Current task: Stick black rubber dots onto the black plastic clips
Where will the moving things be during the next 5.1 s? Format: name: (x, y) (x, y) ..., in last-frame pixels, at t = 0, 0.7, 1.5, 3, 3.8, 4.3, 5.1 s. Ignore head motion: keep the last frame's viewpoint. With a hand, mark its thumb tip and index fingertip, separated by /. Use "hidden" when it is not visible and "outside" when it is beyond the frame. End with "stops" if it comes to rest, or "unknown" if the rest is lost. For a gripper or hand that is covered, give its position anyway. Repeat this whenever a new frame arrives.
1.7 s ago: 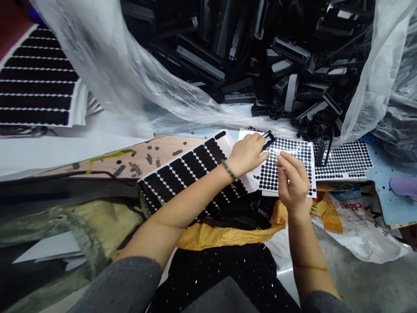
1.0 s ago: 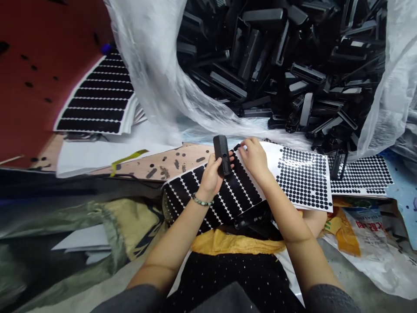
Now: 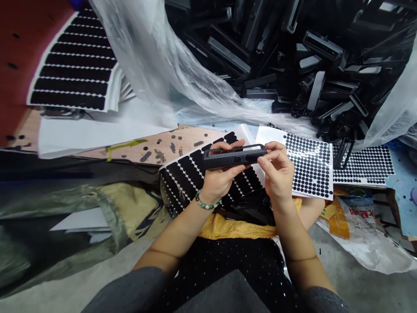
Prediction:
black plastic clip: hidden hidden hidden (260, 73) (265, 155) (264, 162) (265, 164)
sheet of black oblong rubber pads: (208, 178) (208, 178) (209, 180) (224, 170) (220, 162) stops
left hand: (245, 167)/(229, 151) (248, 171)/(232, 156) (218, 136)/(214, 131) (255, 92)/(254, 67) (269, 156)/(268, 146) (273, 172)/(265, 155) (277, 174)/(267, 156)
right hand: (258, 155)/(258, 162) (251, 158)/(266, 134) (236, 173)/(239, 156) (273, 159)/(277, 149) (292, 165)/(292, 167) (291, 167)/(302, 155) (288, 168)/(302, 154)

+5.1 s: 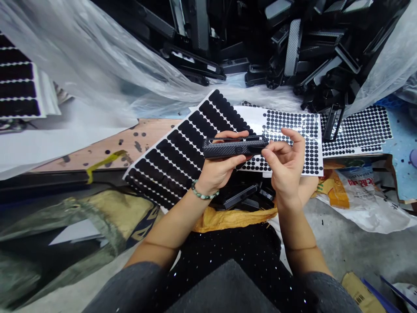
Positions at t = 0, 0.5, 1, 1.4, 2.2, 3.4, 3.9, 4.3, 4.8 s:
black plastic clip: (235, 147) (235, 147) (239, 152) (241, 160) (237, 160) (240, 163) (231, 156) (238, 152) (239, 145)
left hand: (249, 156)/(237, 137) (248, 158)/(237, 138) (241, 170)/(238, 138) (249, 162)/(256, 143) (240, 165)/(251, 149) (249, 160)/(248, 151) (236, 150)/(234, 142) stops
right hand: (261, 147)/(276, 128) (259, 145)/(275, 130) (264, 146)/(278, 129) (255, 149)/(266, 131) (249, 152)/(261, 132) (248, 154)/(246, 139) (269, 145)/(266, 147) (263, 152)/(264, 154) (241, 151)/(245, 154)

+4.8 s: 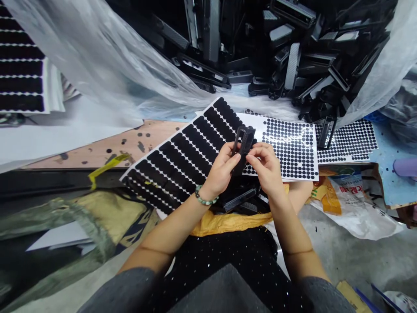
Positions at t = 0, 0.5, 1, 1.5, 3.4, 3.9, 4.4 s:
yellow woven sack: (233, 223) (233, 223) (238, 220) (260, 225) (236, 220) (251, 200) (242, 209)
left hand: (241, 153)/(240, 146) (238, 161)/(243, 151) (251, 205)/(249, 180) (262, 204)/(263, 188) (192, 205)/(195, 194) (230, 184)/(229, 167) (211, 215)/(223, 189)
right hand: (245, 154)/(247, 158) (244, 161)/(256, 158) (276, 188)/(283, 179) (308, 197)/(304, 189) (250, 210)/(244, 203) (253, 186)/(242, 179) unknown

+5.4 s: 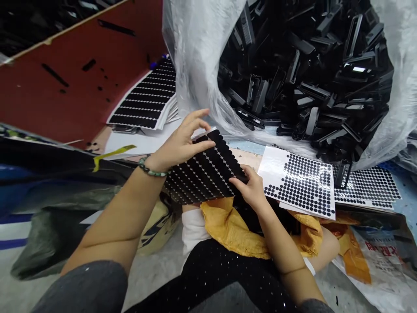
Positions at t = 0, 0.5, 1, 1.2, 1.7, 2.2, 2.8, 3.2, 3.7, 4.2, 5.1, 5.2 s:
black plastic clip: (250, 118) (255, 124) (227, 78) (255, 168) (263, 173) (265, 180) (268, 182) (271, 181) (266, 180) (264, 179) (278, 187) (282, 192)
sheet of black oblong rubber pads: (203, 170) (226, 170) (221, 169) stops
left hand: (214, 144)/(212, 134) (248, 124)/(254, 123) (236, 78)/(231, 75) (256, 164)/(257, 158) (265, 171)/(266, 169) (266, 177)/(269, 176) (268, 184)/(273, 180) (272, 187)/(273, 180) (268, 185)/(266, 178) (262, 179)/(264, 173) (274, 184)/(278, 181) (279, 172)/(281, 172)
right hand: (228, 178)/(230, 168) (264, 179)/(267, 176) (261, 170)/(265, 168) (264, 170)/(271, 166) (275, 179)/(277, 180) (280, 177)/(281, 182) (278, 179)/(279, 183) (281, 178)/(288, 166) (290, 177)/(284, 178) (280, 179)/(284, 180) (278, 182)/(281, 176) (279, 189)/(278, 183)

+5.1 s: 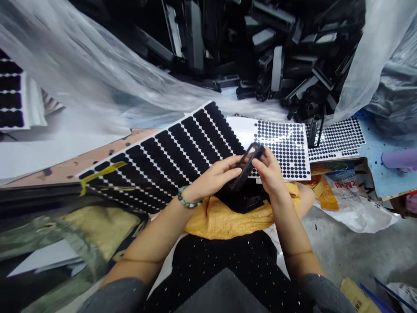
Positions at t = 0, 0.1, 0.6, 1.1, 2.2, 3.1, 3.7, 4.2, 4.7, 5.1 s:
black plastic clip: hidden hidden (258, 85) (228, 94) (228, 144) (225, 152) (221, 153) (240, 163) (237, 200) hidden
black plastic clip: hidden hidden hidden (243, 118) (243, 118) (243, 118) (243, 118) (243, 118) (247, 119) (241, 97)
left hand: (242, 163)/(249, 157) (246, 148)/(250, 146) (253, 98)/(254, 85) (237, 114)/(231, 106) (228, 148)/(229, 139) (238, 159)/(225, 145) (238, 157)/(220, 145) (236, 165)/(247, 148) (249, 123)/(247, 122) (234, 95)/(238, 100)
right hand: (247, 160)/(252, 150) (250, 168)/(250, 159) (265, 163)/(262, 158) (255, 142)/(254, 143) (240, 150)/(247, 147) (243, 149)/(247, 157) (244, 151)/(260, 134) (253, 154)/(253, 140) (258, 156)/(253, 157) (254, 140)/(254, 140)

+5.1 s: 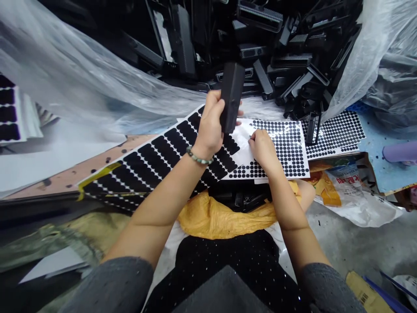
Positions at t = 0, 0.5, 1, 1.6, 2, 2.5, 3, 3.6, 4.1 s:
black plastic clip: (231, 97) (232, 138) (216, 133) (218, 148) (218, 150) (214, 150) (234, 161) (239, 155) hidden
left hand: (224, 96)/(229, 101) (232, 138)/(235, 136) (218, 134)/(221, 131) (230, 156)/(215, 141) (232, 158)/(215, 144) (228, 157)/(211, 146) (236, 161)/(243, 155) (248, 160)/(233, 165) (253, 98)/(256, 97)
right hand: (251, 140)/(250, 140) (236, 139)/(239, 144) (233, 148)/(238, 146) (238, 145)/(243, 152) (239, 146)/(244, 153) (238, 148)/(257, 132) (247, 156)/(243, 151) (255, 146)/(264, 147) (253, 164)/(249, 160)

